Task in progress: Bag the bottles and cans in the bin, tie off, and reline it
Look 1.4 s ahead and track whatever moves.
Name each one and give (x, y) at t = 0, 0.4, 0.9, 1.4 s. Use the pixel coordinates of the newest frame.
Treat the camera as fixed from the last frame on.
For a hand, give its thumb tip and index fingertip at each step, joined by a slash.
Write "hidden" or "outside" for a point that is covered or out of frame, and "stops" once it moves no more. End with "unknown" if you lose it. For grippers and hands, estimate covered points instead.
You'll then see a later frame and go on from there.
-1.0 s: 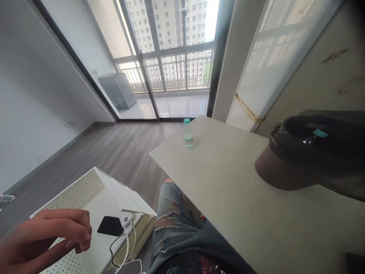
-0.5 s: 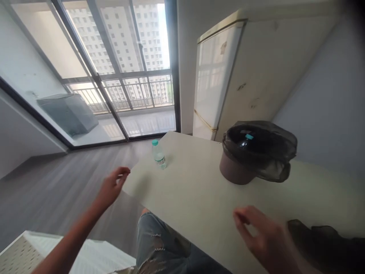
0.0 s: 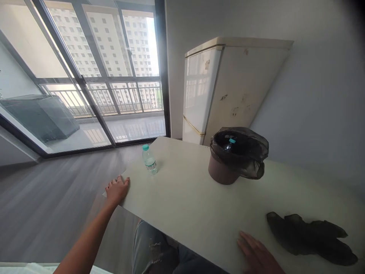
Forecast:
right hand: (244, 266)/(235, 243) (243, 262)/(229, 244) (246, 262)/(229, 242) outside/(230, 241)

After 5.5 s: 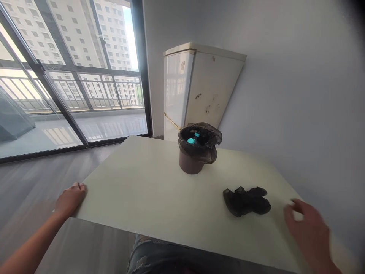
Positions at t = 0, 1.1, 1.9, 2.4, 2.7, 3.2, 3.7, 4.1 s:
small mauve trash bin: (192, 155) (192, 180) stops
open black bin liner: (200, 142) (191, 159) (191, 161) (193, 155) (193, 157) (192, 149) (196, 164) (187, 162)
left hand: (82, 183)/(81, 190) (84, 186)/(83, 188) (176, 163)/(177, 166) (151, 139)/(150, 140) (166, 151)/(171, 146) (178, 128)/(180, 126) (183, 131)/(178, 139) (193, 132)/(198, 135)

